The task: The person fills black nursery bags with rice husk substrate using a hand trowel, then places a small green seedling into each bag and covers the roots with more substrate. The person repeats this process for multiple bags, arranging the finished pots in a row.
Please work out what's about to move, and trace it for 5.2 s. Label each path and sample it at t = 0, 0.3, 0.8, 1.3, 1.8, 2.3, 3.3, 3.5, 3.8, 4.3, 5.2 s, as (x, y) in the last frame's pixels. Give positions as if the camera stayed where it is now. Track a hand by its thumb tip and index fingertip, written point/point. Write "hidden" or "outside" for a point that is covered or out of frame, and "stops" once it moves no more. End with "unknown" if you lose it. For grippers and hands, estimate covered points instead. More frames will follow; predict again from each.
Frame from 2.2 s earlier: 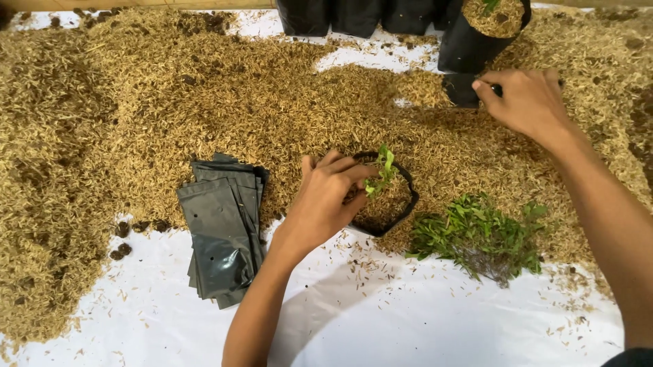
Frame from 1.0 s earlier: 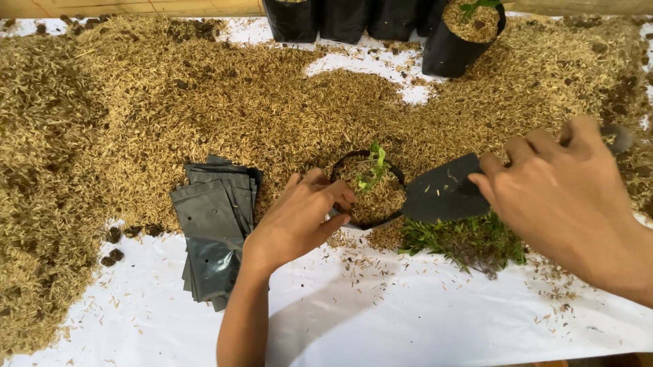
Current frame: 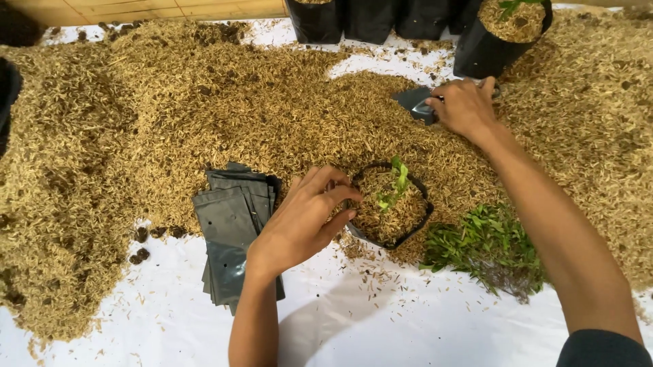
black hand trowel: (428, 103) (457, 95) (472, 126) (448, 136) (488, 186) (425, 217) (502, 107) (503, 132) (478, 158) (503, 154) (479, 161)
left hand: (353, 213)/(359, 200) (352, 212)/(368, 189) (353, 203)/(353, 187) (354, 197)/(357, 172) (336, 197)/(365, 176) (335, 199)/(344, 188) (361, 221)/(374, 205) (363, 235)/(375, 225) (352, 227)/(367, 220) (361, 205)/(367, 193) (359, 182)/(361, 183)
right hand: (424, 104)/(432, 103) (458, 93)/(466, 87) (478, 128)/(478, 115) (451, 141)/(457, 120) (498, 194)/(509, 167) (440, 222)/(474, 233) (490, 148)/(481, 133) (460, 155)/(474, 138) (448, 183)/(448, 180) (474, 172)/(479, 152) (447, 167)/(456, 138)

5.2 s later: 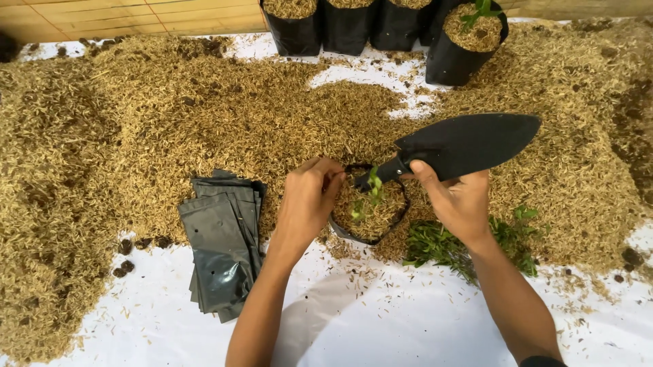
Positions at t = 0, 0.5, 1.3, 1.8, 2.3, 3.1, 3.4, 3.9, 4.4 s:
black hand trowel: (449, 151) (444, 167) (484, 152) (447, 199) (444, 221) (482, 184) (481, 164) (465, 173) (447, 174)
left hand: (343, 179)/(344, 179) (334, 185)/(339, 181) (350, 209)/(357, 199) (355, 204)/(358, 198) (348, 209)/(357, 198) (345, 210)/(351, 200) (339, 199)/(347, 190) (327, 188)/(330, 169) (329, 189)/(332, 171)
right hand: (421, 158)/(428, 131) (403, 167)/(402, 155) (444, 162)/(449, 138) (406, 203)/(422, 174) (405, 228)/(404, 207) (440, 191)/(446, 172) (439, 178)/(451, 147) (425, 173)/(423, 158) (413, 173)/(407, 173)

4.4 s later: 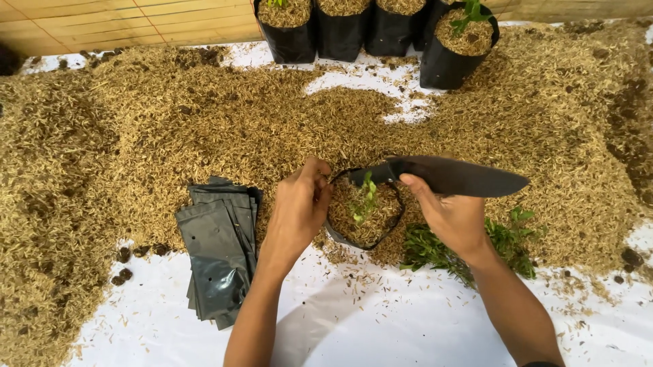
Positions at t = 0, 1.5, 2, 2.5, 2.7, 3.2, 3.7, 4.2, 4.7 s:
black hand trowel: (439, 175) (418, 223) (424, 224) (452, 197) (438, 185) (463, 75) (411, 108) (414, 114) (440, 155)
left hand: (325, 192)/(328, 174) (330, 207)/(333, 180) (322, 200)/(329, 180) (327, 201)/(334, 186) (335, 206)/(338, 197) (338, 204)/(337, 195) (332, 196)/(334, 187) (332, 197)/(332, 189) (333, 191)/(335, 180)
right hand: (406, 175)/(400, 175) (390, 221)/(399, 232) (401, 227)/(410, 238) (423, 201)/(425, 203) (416, 189)/(410, 182) (457, 129)/(462, 112) (435, 130)/(426, 118) (435, 123)/(434, 117) (464, 160)/(459, 140)

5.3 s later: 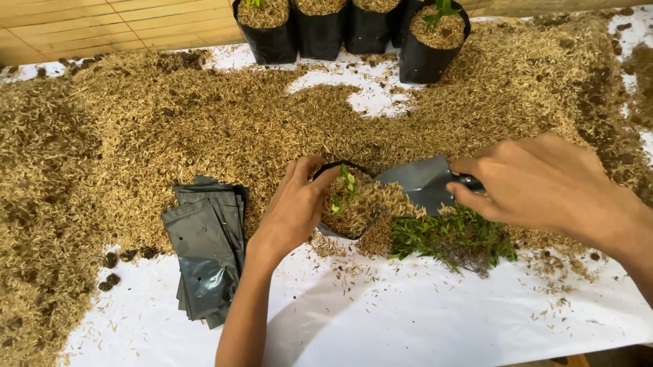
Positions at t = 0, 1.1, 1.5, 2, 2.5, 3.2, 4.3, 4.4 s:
black hand trowel: (433, 183) (419, 77) (410, 124) (417, 126) (370, 142) (425, 168) (417, 195) (429, 195)
left hand: (315, 192)/(338, 169) (338, 226)/(353, 209) (327, 228)/(340, 218) (320, 223)/(335, 206) (308, 195)/(307, 166) (299, 197)/(305, 176) stops
right hand: (459, 191)/(465, 164) (421, 128)/(412, 117) (376, 160)/(376, 152) (372, 150)/(371, 139) (339, 160)/(331, 153) (376, 184)/(373, 172) (380, 202)/(377, 188) (384, 197)/(381, 185)

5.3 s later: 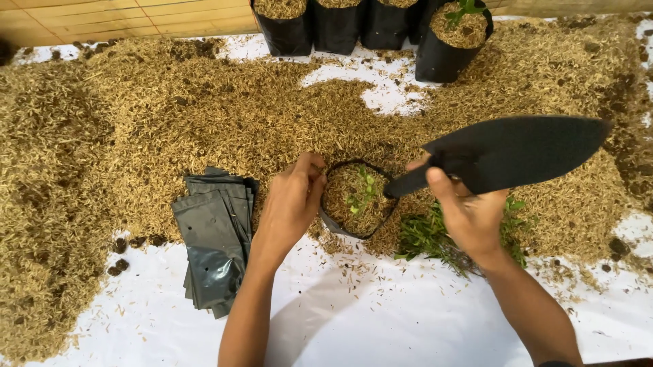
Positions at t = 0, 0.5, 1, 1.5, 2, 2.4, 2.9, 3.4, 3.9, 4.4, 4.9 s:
black hand trowel: (497, 156) (432, 302) (399, 287) (404, 292) stops
filled black nursery bag with seedling: (358, 200) (361, 205) (363, 208) (366, 213) (398, 168) (432, 60) (416, 46) stops
left hand: (320, 182)/(325, 167) (352, 265)/(319, 183) (357, 250)/(325, 186) (357, 252)/(326, 195) (383, 223)/(341, 146) (415, 118)/(382, 45) (407, 82)/(383, 34) (406, 90)/(383, 42) (406, 91)/(384, 47) (354, 99)/(361, 86) (257, 299)/(245, 271)
right hand: (424, 170)/(425, 146) (440, 311)/(432, 309) (406, 279)/(405, 258) (379, 258)/(407, 201) (415, 228)/(445, 153) (430, 117)/(470, 55) (420, 83)/(449, 41) (426, 86)/(444, 48) (422, 86)/(442, 48) (427, 103)/(438, 63) (434, 313)/(435, 287)

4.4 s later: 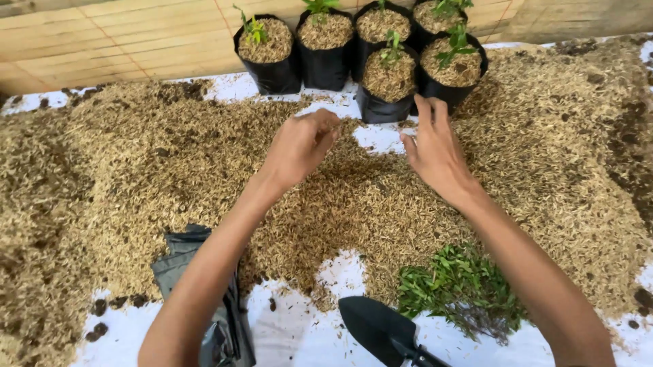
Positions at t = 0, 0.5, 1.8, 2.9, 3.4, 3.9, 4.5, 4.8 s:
black hand trowel: (390, 336) (393, 336) (380, 119) (422, 127) (370, 120) (429, 139) (414, 139) (373, 117)
empty black nursery bag: (182, 283) (198, 298) (283, 332) (277, 354) (282, 348) (285, 348) (282, 352) (278, 352)
left hand: (333, 138)/(339, 125) (240, 347)/(227, 317) (264, 321)/(278, 306) (267, 360)/(281, 344) (269, 360)/(282, 344) (270, 363)/(283, 346) stops
right hand: (406, 141)/(414, 102) (425, 358)/(426, 328) (416, 131)/(415, 111) (462, 115)/(451, 102) (397, 133)/(406, 131) (472, 135)/(442, 117) (461, 142)/(434, 117) (413, 138)/(410, 125)

